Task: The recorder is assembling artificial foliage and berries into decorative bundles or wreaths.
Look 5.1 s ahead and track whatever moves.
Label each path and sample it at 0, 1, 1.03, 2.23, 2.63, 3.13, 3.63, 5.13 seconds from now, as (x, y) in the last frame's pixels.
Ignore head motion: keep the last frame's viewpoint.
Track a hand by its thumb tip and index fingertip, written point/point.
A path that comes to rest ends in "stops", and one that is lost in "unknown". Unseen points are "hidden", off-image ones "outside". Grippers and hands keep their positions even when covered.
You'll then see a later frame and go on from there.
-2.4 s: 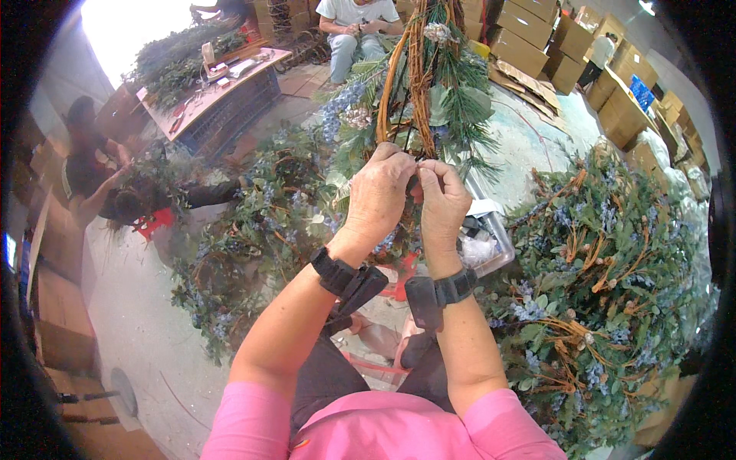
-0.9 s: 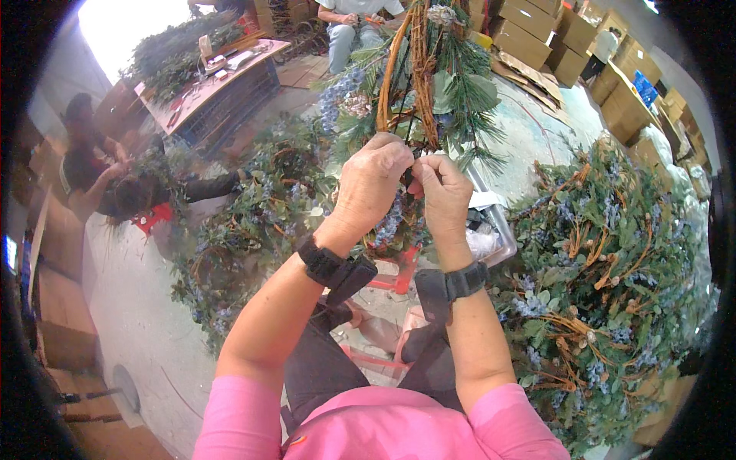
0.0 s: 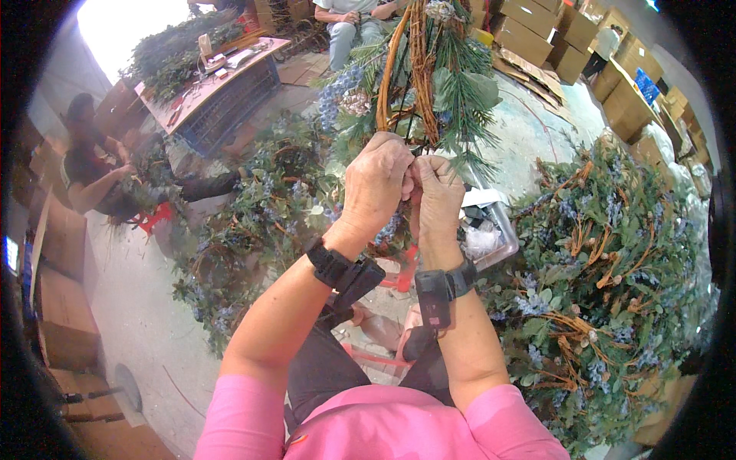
twig-framed artificial foliage arrangement with blue berries: (412, 109) (411, 108) (411, 108) (412, 108) (410, 107) (413, 108) (410, 122) (406, 125)
left hand: (405, 156)/(402, 160) (407, 155)/(404, 155) (407, 155)/(405, 155) (407, 154)/(403, 156) (407, 154)/(403, 153) (407, 155)/(405, 155) (377, 190)/(358, 168) (375, 162)/(387, 167)
right hand: (421, 157)/(416, 165) (425, 154)/(419, 158) (425, 155)/(419, 158) (420, 155)/(420, 156) (417, 158)/(414, 153) (416, 158)/(416, 159) (494, 171)/(493, 166) outside

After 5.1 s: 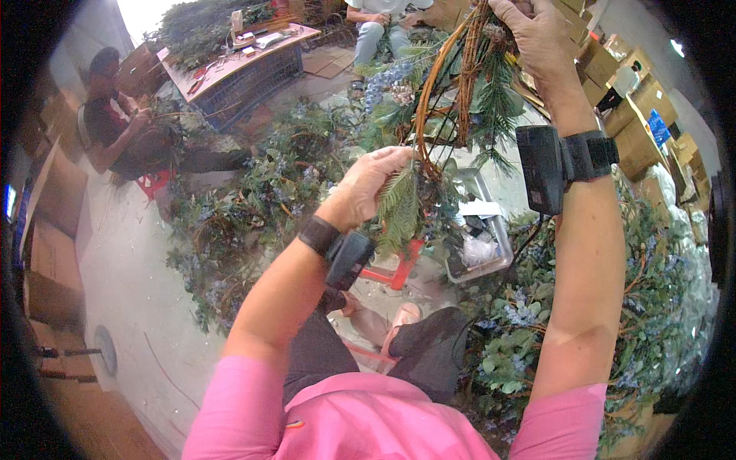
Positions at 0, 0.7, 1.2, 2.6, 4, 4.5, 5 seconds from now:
left hand: (406, 150)/(416, 157) (441, 154)/(432, 168) (401, 54)/(390, 58) (437, 40)/(445, 61) (448, 55)/(433, 65) (428, 78)/(414, 81) (433, 167)/(441, 172)

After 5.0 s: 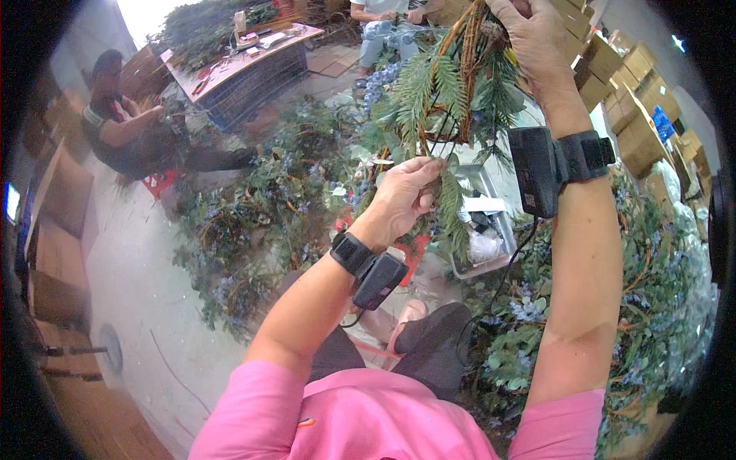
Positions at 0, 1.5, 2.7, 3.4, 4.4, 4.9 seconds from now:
twig-framed artificial foliage arrangement with blue berries: (439, 117) (443, 115) (378, 113) (361, 121) (355, 138) (364, 143)
left hand: (433, 162)/(442, 168) (405, 175)/(399, 167) outside outside outside outside
right hand: outside outside (478, 52)/(467, 36) (432, 186)/(429, 174) (430, 185)/(429, 186) (415, 175)/(416, 182)

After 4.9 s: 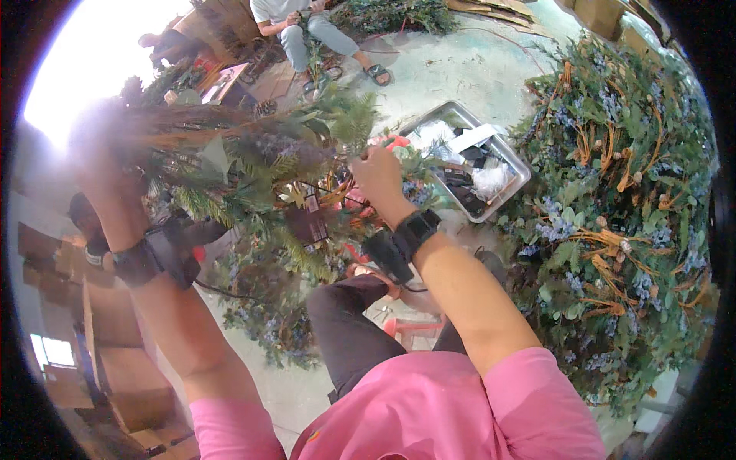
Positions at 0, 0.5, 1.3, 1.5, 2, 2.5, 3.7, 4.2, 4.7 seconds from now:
twig-framed artificial foliage arrangement with blue berries: (265, 170) (265, 162) (271, 192) (272, 198) (280, 204) (277, 206) (296, 209) (299, 223) (273, 223)
left hand: (98, 106)/(101, 103) (107, 99)/(112, 94) (84, 166)/(94, 168) (79, 191)/(90, 192) (71, 217)/(83, 213) (71, 239)/(79, 240) unknown
right hand: (354, 158)/(362, 163) (427, 177)/(431, 186) (394, 201)/(398, 187) (385, 226)/(383, 200) (413, 209)/(402, 187) (421, 230)/(413, 223) (402, 202)/(402, 196) (406, 190)/(406, 172) (397, 178)/(396, 173)

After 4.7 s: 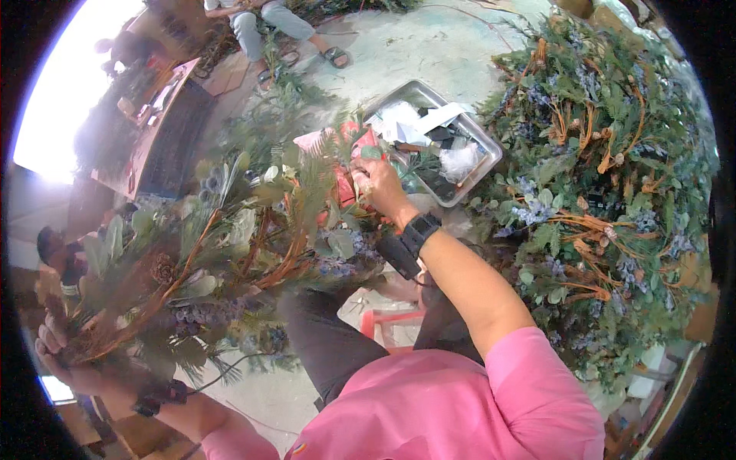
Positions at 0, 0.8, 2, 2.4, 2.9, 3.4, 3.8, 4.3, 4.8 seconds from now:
twig-framed artificial foliage arrangement with blue berries: (224, 247) (230, 245) (215, 189) (214, 184) (220, 167) (225, 167) (221, 172) (219, 167) (222, 160)
left hand: (49, 345)/(47, 330) (48, 344)/(48, 329) (32, 189)/(31, 177) (32, 158)/(37, 145) (40, 130)/(45, 124) unknown
right hand: (358, 174)/(357, 168) (354, 171)/(363, 172) (356, 219)/(359, 205) (358, 142)/(358, 137) (394, 162)/(386, 149) (353, 227)/(343, 205) (354, 210)/(348, 189) (357, 202)/(349, 189) (350, 201)/(349, 195)

